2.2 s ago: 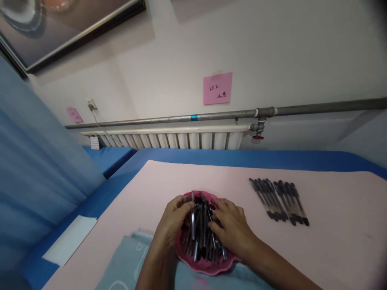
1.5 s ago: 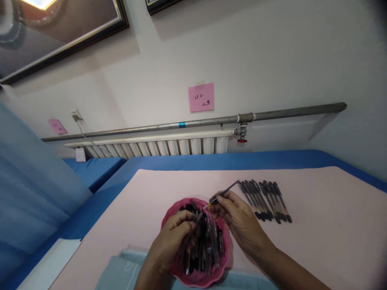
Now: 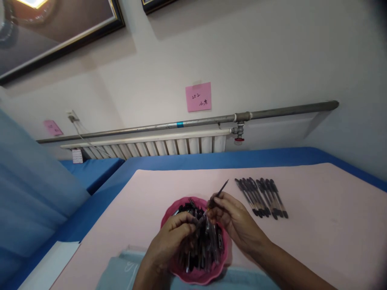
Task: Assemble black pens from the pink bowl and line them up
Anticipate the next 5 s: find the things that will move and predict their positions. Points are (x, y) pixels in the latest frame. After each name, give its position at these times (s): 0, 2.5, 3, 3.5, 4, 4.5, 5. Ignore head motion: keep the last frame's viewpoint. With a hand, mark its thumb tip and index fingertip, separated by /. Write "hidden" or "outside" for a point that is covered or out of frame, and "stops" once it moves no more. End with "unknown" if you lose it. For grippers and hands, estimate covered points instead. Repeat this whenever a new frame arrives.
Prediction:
clear pen barrel: (194, 227) outside (156, 236) (184, 215) (180, 210) stops
black ink refill: (217, 196) hidden (249, 230) (229, 190) (202, 180) stops
left hand: (194, 227)/(198, 226) outside (158, 224)/(160, 227) (187, 212)/(188, 211) (181, 207)/(183, 207) stops

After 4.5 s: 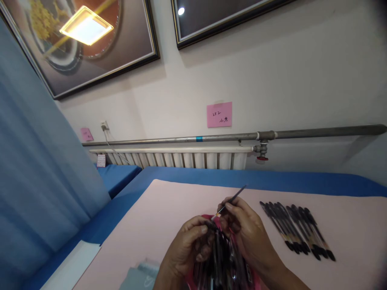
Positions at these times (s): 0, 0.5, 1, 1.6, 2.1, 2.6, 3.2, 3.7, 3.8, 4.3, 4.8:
clear pen barrel: (206, 228) (206, 229) (207, 235) (207, 235) (202, 231) (203, 230) (212, 219) (219, 212) (232, 218) (250, 245) (249, 238)
black ink refill: (231, 200) (233, 200) (221, 205) (214, 218) hidden hidden hidden hidden hidden hidden hidden
left hand: (208, 227)/(209, 226) (208, 228)/(210, 226) (209, 226)/(209, 224) (208, 225)/(209, 225) (203, 218)/(202, 223) (204, 218)/(206, 222) unknown
right hand: (225, 202)/(224, 206) (225, 204)/(224, 206) (215, 209)/(219, 218) (218, 205)/(217, 209) (210, 220)/(203, 218) (205, 220)/(200, 217) unknown

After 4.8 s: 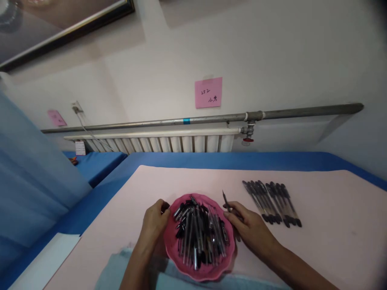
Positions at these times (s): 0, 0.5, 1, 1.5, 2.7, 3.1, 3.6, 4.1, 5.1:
clear pen barrel: (232, 216) (232, 218) (237, 214) (235, 213) (233, 212) (238, 211) (226, 223) (212, 236) (226, 220)
black rubber pen grip: hidden hidden hidden hidden hidden (176, 204) (191, 204) (195, 210) (220, 202)
left hand: (168, 208)/(171, 208) (172, 205)/(176, 204) (183, 216)/(189, 218) (178, 210)/(184, 208) (181, 224)/(183, 214) (182, 206)/(183, 206) (190, 204)/(189, 202) (202, 213)/(199, 212) (175, 217)/(178, 211)

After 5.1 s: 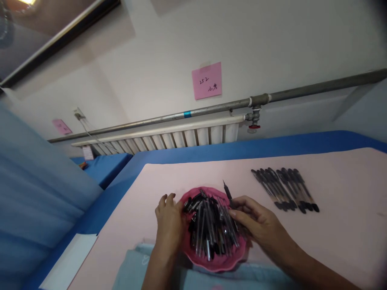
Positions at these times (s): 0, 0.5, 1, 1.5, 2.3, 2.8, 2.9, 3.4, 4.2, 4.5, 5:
clear pen barrel: (235, 211) (235, 211) (234, 210) (225, 223) (225, 228) (225, 229) (226, 228) (226, 227) (227, 222) stops
black rubber pen grip: (228, 193) (227, 195) (226, 194) (211, 214) (211, 219) (212, 217) (211, 216) (213, 218) (215, 213) stops
small metal pen tip: hidden hidden hidden (196, 205) (200, 211) (202, 206) (202, 206) (202, 206) (204, 203) stops
left hand: (184, 212)/(186, 206) (187, 214)/(188, 212) (186, 210)/(188, 207) (197, 210)/(198, 206) (200, 211)/(201, 207) (204, 204)/(200, 204) (203, 205)/(200, 203) (204, 209)/(201, 202) (206, 205)/(205, 204) (208, 204)/(206, 207) (207, 205)/(207, 202)
right hand: (229, 208)/(228, 207) (229, 210)/(228, 209) (229, 211)/(226, 210) (225, 225)/(214, 218) (225, 229)/(216, 224) (225, 231)/(216, 224) (224, 230)/(216, 224) (223, 229)/(216, 224) (224, 221)/(214, 218) stops

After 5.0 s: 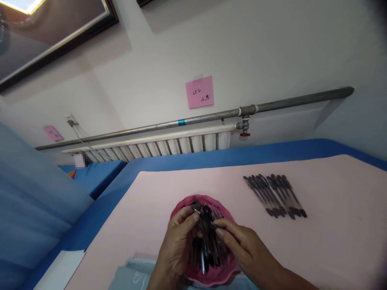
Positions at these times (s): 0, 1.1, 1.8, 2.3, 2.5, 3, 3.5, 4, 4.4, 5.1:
clear pen barrel: (219, 230) (219, 231) (224, 234) (226, 232) (226, 232) (225, 233) (215, 230) (214, 229) (220, 219) (251, 194)
clear and black pen cap: hidden hidden hidden hidden hidden (181, 214) (183, 204) (192, 213) (200, 209) (240, 182)
left hand: (200, 213)/(200, 211) (199, 216)/(198, 212) (184, 215)/(186, 215) (176, 213)/(179, 210) (180, 217)/(180, 211) (179, 214)/(180, 211) (185, 206)/(184, 207) (198, 213)/(197, 217) (201, 217)/(203, 216) (199, 217)/(203, 218)
right hand: (217, 230)/(207, 226) (216, 230)/(211, 237) (216, 229)/(209, 226) (217, 226)/(210, 223) (217, 226)/(210, 223) (217, 227)/(210, 225) (214, 232)/(208, 231) (214, 232)/(211, 231) (222, 221)/(219, 221) (254, 199)/(252, 204)

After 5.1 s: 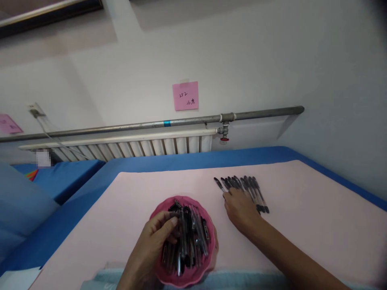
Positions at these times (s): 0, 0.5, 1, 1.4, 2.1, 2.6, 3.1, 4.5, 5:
left hand: (177, 218)/(181, 218) (161, 211)/(162, 212) (162, 224)/(167, 221) (166, 222)/(169, 219) (174, 223)/(174, 229) (173, 220)/(177, 222) (174, 231)/(176, 232) (155, 202)/(152, 203) (155, 201)/(152, 203)
right hand: (229, 199)/(227, 203) (209, 204)/(203, 203) (195, 225)/(189, 226) (194, 225)/(188, 226) (194, 226)/(188, 226) (191, 229)/(186, 224) (191, 230)/(185, 224) (187, 238)/(179, 233) (188, 238)/(179, 232)

